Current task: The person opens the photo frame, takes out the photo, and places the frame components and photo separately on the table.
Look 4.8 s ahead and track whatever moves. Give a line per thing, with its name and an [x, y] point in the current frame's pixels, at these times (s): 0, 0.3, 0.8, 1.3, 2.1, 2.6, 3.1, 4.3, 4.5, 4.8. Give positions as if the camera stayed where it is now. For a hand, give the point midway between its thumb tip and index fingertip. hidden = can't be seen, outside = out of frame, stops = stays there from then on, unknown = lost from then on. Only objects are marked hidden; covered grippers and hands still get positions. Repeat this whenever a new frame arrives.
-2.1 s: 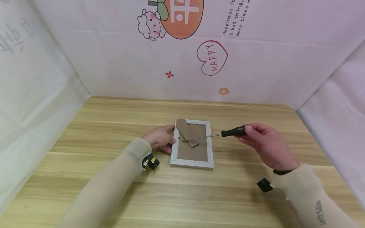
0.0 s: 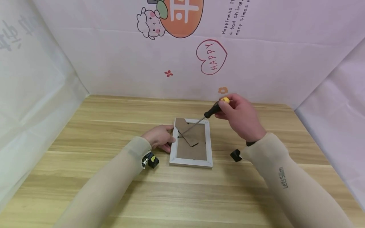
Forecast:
black and yellow screwdriver: [205, 117] [188, 112] [170, 109] [175, 109] [211, 132] [213, 149] [225, 148] [265, 145] stops
right hand: [222, 103] [200, 93] [170, 89] [180, 89] [236, 133] [238, 157] [251, 160] [273, 156] [249, 153] [210, 163]

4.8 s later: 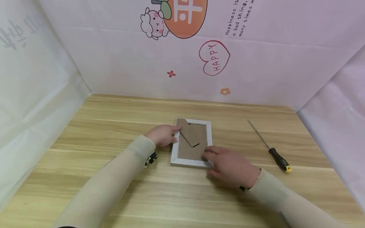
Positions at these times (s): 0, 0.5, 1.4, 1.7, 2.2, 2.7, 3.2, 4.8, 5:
white wooden photo frame: [192, 143] [195, 145] [202, 147] [202, 147] [201, 146] [197, 143] stops
left hand: [183, 133] [184, 139] [183, 147] [184, 147] [182, 151] [179, 156] [181, 151] [176, 136] [176, 137]
right hand: [212, 163] [217, 164] [228, 157] [217, 171] [221, 175] [226, 165] [226, 163] [285, 162] [285, 157]

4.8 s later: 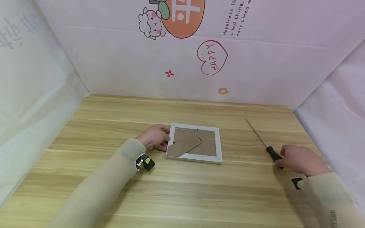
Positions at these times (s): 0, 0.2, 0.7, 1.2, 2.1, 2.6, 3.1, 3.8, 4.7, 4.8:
black and yellow screwdriver: [267, 147] [266, 141] [265, 132] [272, 123] [232, 124] [215, 129] [208, 127] [210, 134] [199, 125] [194, 122]
right hand: [282, 161] [282, 155] [283, 144] [300, 125] [260, 119] [241, 120] [232, 116] [235, 127] [215, 112] [209, 110]

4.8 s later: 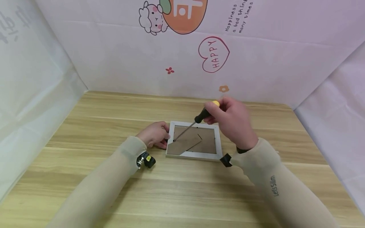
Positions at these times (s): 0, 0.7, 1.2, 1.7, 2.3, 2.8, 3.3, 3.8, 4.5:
black and yellow screwdriver: [196, 120] [207, 127] [197, 122] [188, 120] [169, 127] [180, 116] [206, 127] [212, 141] [224, 147]
right hand: [212, 108] [230, 116] [211, 109] [196, 105] [164, 100] [184, 101] [222, 123] [230, 147] [241, 156]

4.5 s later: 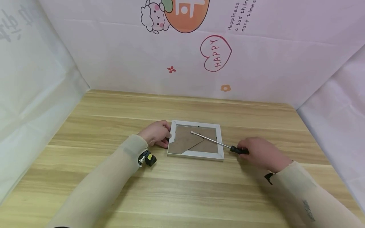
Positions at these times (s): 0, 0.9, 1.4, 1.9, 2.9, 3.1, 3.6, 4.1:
black and yellow screwdriver: [227, 147] [283, 149] [296, 154] [299, 151] stops
right hand: [243, 156] [291, 163] [302, 167] unknown

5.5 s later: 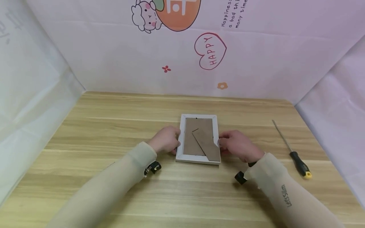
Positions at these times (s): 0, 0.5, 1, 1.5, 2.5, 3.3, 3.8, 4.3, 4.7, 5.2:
white wooden photo frame: [198, 138] [199, 135] [200, 134] [202, 134] [192, 133] [189, 133] [186, 133] [189, 129] [191, 123] [193, 126]
left hand: [181, 143] [185, 144] [191, 130] [209, 126] [202, 124] [200, 122] [195, 120] [184, 112] [177, 110] [176, 117]
right hand: [220, 141] [221, 128] [220, 126] [218, 124] [205, 130] [202, 137] [199, 140] [205, 136] [213, 123] [216, 123]

